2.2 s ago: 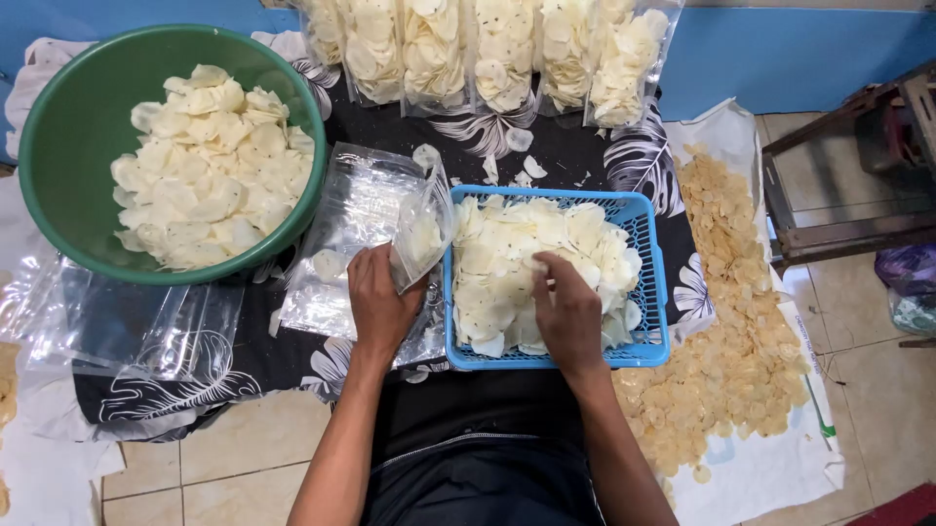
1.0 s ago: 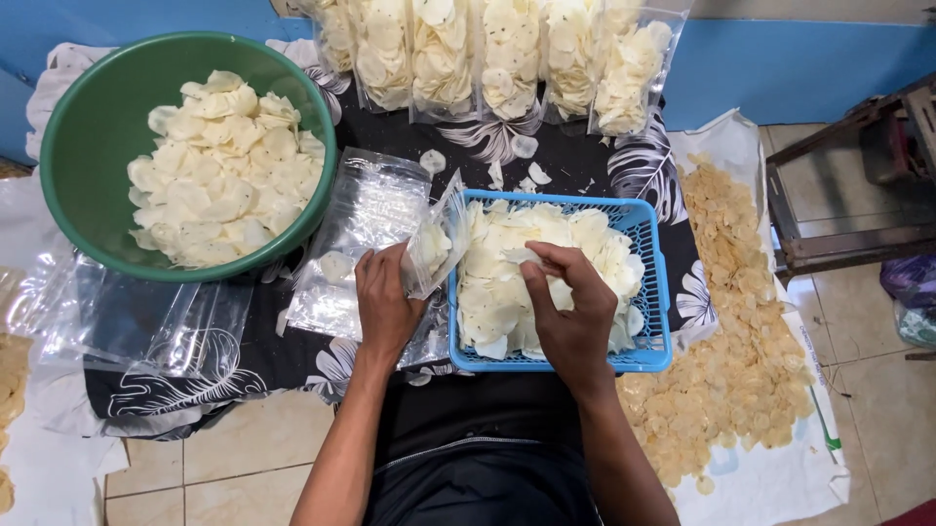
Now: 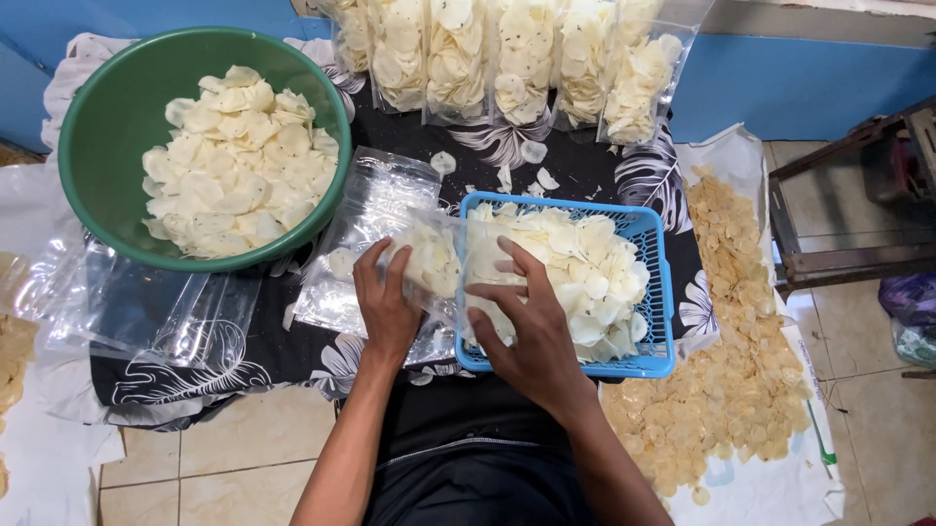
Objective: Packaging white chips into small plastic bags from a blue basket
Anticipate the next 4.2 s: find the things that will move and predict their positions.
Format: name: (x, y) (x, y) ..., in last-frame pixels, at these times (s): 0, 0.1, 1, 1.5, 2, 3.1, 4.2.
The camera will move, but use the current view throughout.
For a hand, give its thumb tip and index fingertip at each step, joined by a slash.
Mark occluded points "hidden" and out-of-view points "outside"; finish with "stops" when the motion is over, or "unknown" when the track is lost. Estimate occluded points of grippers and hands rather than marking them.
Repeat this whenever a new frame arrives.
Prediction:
clear plastic bag partly filled with chips: (436, 263) (435, 264) (442, 278) (447, 284) (448, 283) (447, 281) (447, 264)
left hand: (417, 272)/(408, 249) (417, 267)/(396, 242) (423, 277)/(388, 243) (437, 277)/(394, 245) (431, 272)/(391, 242) (422, 276)/(380, 239) (415, 270)/(400, 224)
right hand: (472, 306)/(465, 286) (496, 314)/(471, 296) (494, 336)/(449, 284) (492, 340)/(448, 310) (494, 334)/(443, 280) (477, 323)/(441, 298) (517, 336)/(462, 297)

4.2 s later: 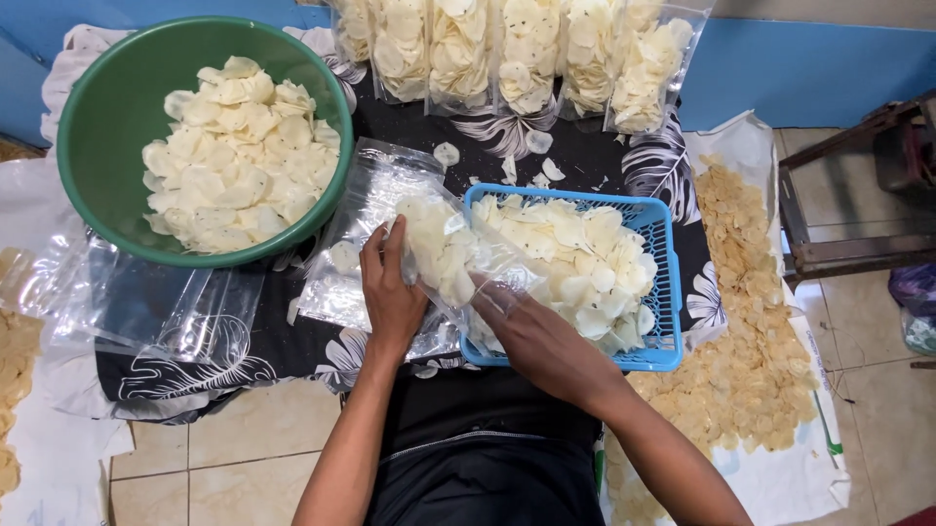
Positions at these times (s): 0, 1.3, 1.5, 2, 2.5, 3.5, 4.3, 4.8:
left hand: (418, 263)/(402, 216) (427, 272)/(409, 220) (422, 271)/(404, 219) (432, 267)/(396, 217) (432, 264)/(407, 221) (433, 260)/(404, 226) (471, 332)/(421, 233) (460, 272)/(421, 240)
right hand: (521, 330)/(465, 291) (477, 322)/(433, 290) (466, 319)/(422, 290) (469, 324)/(424, 294) (501, 324)/(457, 290) (507, 282)/(485, 266) (434, 316)/(521, 201) (546, 314)/(578, 265)

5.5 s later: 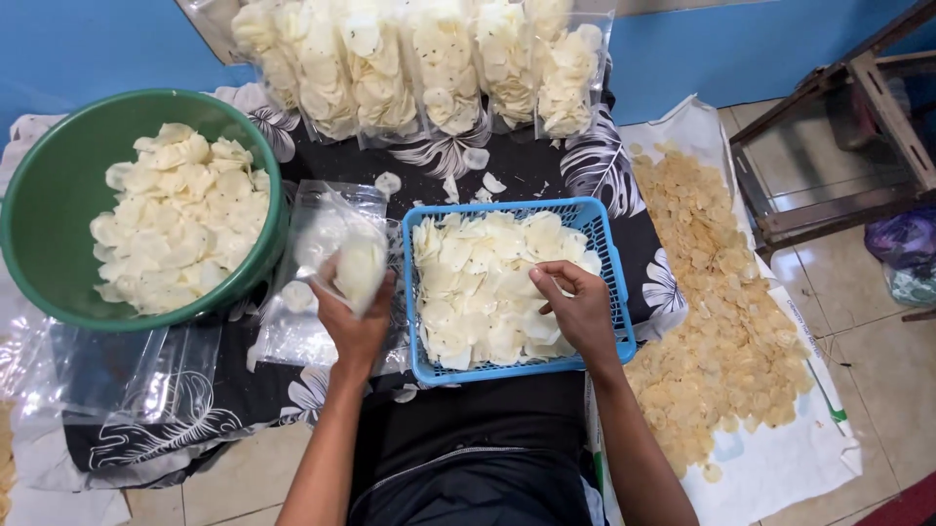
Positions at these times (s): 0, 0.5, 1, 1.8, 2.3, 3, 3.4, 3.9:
clear plastic bag partly filled with chips: (355, 269) (391, 278) (371, 274) (380, 266) (389, 269) (372, 262) (371, 264) (382, 265)
round white chip: hidden hidden hidden (524, 255) (400, 253) hidden hidden hidden
left hand: (400, 272)/(345, 261) (409, 286)/(363, 269) (397, 282)/(345, 270) (403, 286)/(354, 268) (402, 290)/(363, 266) (402, 285)/(355, 272) (400, 285)/(353, 274) (399, 294)/(357, 272)
right hand: (533, 273)/(532, 269) (439, 265)/(435, 245) (503, 253)/(497, 227) (541, 257)/(541, 246) (419, 251)/(408, 232) (566, 241)/(564, 213) (544, 250)/(554, 238) (543, 263)/(541, 257)

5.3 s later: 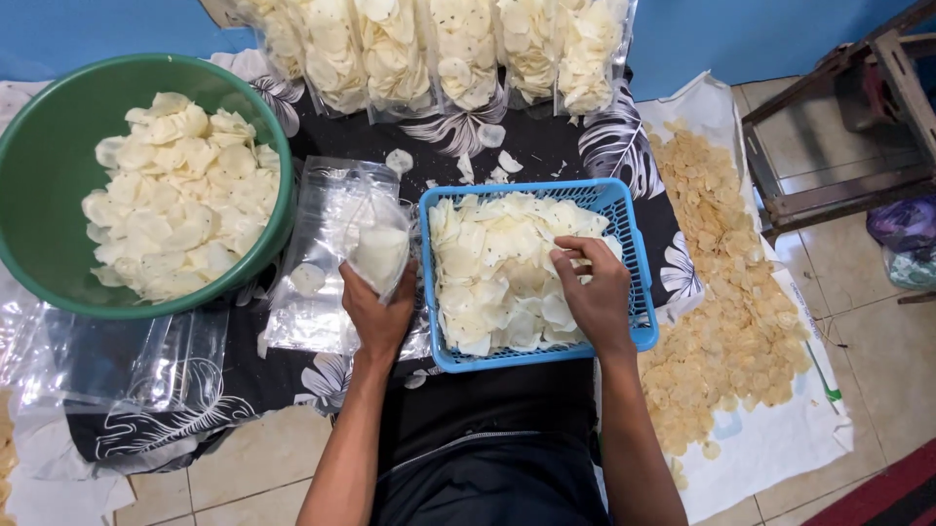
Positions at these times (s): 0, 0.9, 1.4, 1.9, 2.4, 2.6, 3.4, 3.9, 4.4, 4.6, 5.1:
clear plastic bag partly filled with chips: (377, 248) (387, 255) (396, 258) (404, 267) (396, 245) (396, 242) (398, 248) (399, 255) (396, 245) stops
right hand: (554, 251)/(555, 242) (519, 290)/(524, 265) (497, 260)/(504, 246) (464, 254)/(470, 210) (516, 277)/(500, 249) (486, 263)/(483, 251) (466, 261)/(480, 224) (463, 234)/(450, 205) (459, 280)/(452, 244) (471, 287)/(473, 275) (496, 273)/(496, 231)

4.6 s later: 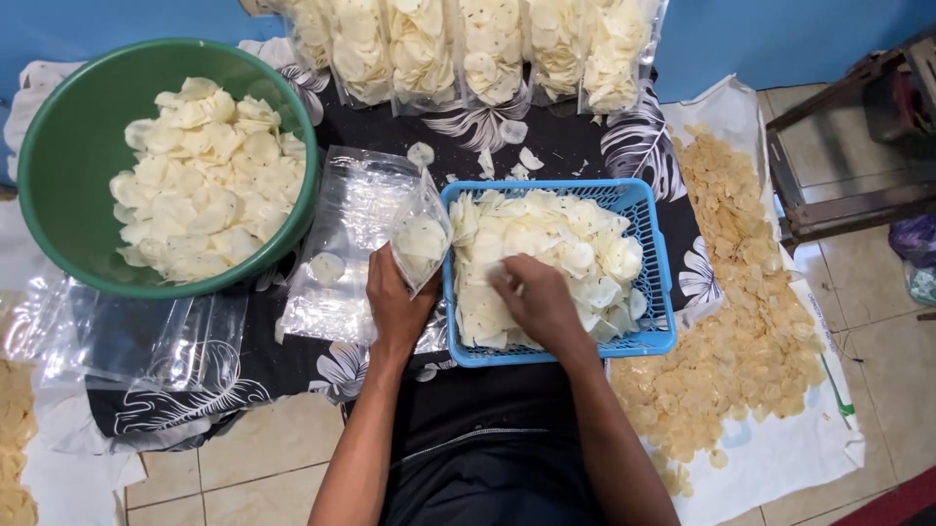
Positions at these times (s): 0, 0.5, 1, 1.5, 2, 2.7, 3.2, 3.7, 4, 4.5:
clear plastic bag partly filled with chips: (420, 238) (420, 238) (422, 240) (438, 257) (408, 257) (425, 240) (431, 242) (431, 244) (432, 243) (421, 240)
round white chip: hidden hidden (533, 259) (460, 253) hidden hidden hidden hidden hidden hidden
round white chip: hidden hidden hidden hidden hidden (527, 272) (508, 259) (449, 238) hidden hidden
right hand: (494, 283)/(497, 271) (520, 269)/(521, 227) (548, 257)/(547, 246) (472, 235)/(488, 206) (534, 247)/(535, 227) (538, 280)/(542, 278) (520, 267)/(523, 276) (458, 234)/(469, 211) (461, 225)/(476, 186) (506, 299)/(513, 272)

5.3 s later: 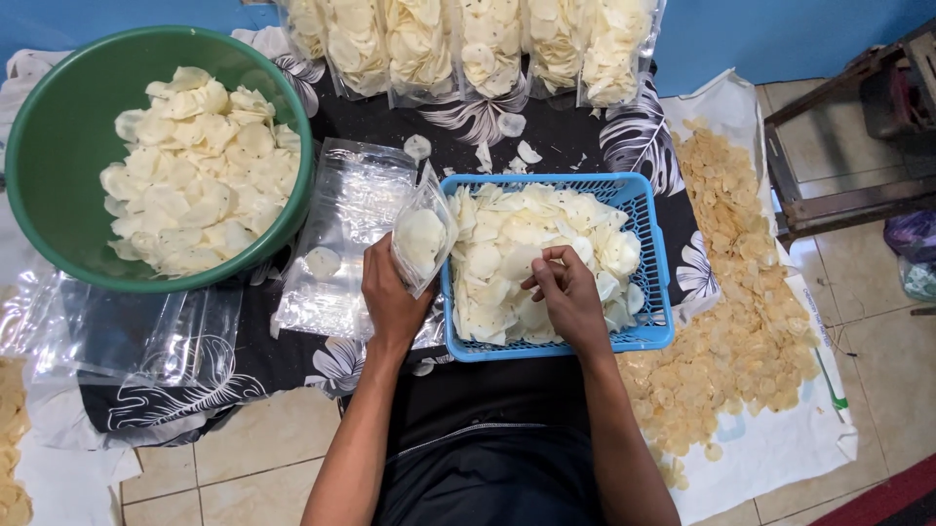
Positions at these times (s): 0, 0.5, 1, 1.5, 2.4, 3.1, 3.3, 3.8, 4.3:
round white chip: (521, 263) (531, 262) (431, 235) hidden hidden hidden hidden hidden hidden
round white chip: hidden hidden hidden hidden hidden (502, 246) (447, 214) hidden hidden
right hand: (535, 261)/(534, 261) (544, 261)/(541, 259) (457, 231)/(455, 224) (458, 205)/(458, 200) (517, 273)/(510, 251) (503, 252)/(509, 238) (449, 218)/(448, 208) (452, 212)/(450, 212) (430, 203)/(449, 217)

